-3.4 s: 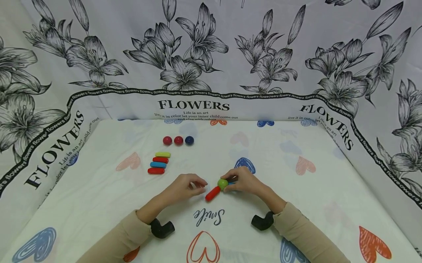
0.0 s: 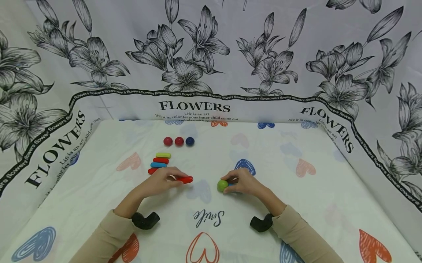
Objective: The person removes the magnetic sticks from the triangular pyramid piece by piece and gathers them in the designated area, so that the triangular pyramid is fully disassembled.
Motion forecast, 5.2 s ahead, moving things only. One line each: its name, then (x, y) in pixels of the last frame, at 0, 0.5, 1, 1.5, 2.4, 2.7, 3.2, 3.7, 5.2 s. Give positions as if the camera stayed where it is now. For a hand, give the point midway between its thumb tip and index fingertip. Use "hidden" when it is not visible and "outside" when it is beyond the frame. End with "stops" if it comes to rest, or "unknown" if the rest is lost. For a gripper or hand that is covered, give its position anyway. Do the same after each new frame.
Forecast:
red magnetic stick: (185, 180) (177, 177) (169, 176) (162, 177) (155, 177) stops
green magnetic ball: (223, 186) (222, 186) (222, 186) (222, 186) (222, 186) (222, 186) (222, 186) (221, 180) (212, 181)
blue magnetic stick: (231, 185) (231, 185) (231, 185) (231, 185) (231, 185) (231, 185) (231, 185) (234, 190) (215, 197)
left hand: (181, 182) (171, 180) (162, 179) (155, 179) (148, 179) (148, 178) (158, 178) (179, 189) (212, 197)
right hand: (218, 188) (218, 188) (218, 188) (218, 188) (218, 188) (218, 188) (218, 188) (217, 183) (207, 182)

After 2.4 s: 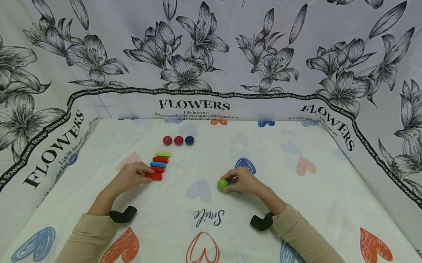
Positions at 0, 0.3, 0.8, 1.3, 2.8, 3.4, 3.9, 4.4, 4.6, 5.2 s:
green magnetic ball: (222, 185) (222, 185) (222, 185) (221, 179) (212, 180) (214, 180) (219, 167) (213, 161) (211, 157) (208, 146)
blue magnetic stick: (231, 184) (231, 184) (231, 184) (234, 189) (215, 196) (215, 196) (215, 200) stops
left hand: (147, 178) (147, 178) (157, 177) (178, 188) (212, 196) (212, 197) (212, 201) stops
right hand: (218, 187) (218, 187) (218, 187) (216, 182) (207, 181) (210, 182) (214, 170) (209, 161) (207, 157) (203, 145)

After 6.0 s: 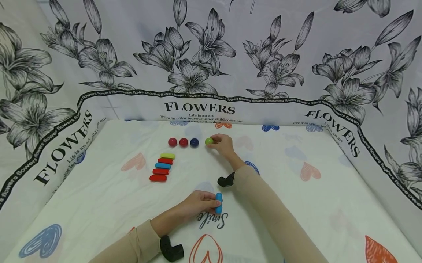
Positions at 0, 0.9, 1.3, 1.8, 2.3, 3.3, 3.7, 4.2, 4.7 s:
blue magnetic stick: (219, 203) (218, 204) (219, 204) (216, 199) (204, 190) (182, 183) (170, 183) (160, 185) hidden
left hand: (217, 204) (216, 204) (216, 204) (213, 199) (201, 190) (177, 185) (165, 186) (156, 188) unknown
right hand: (204, 142) (205, 142) (209, 143) (214, 148) (218, 155) (220, 166) (222, 170) (224, 174) unknown

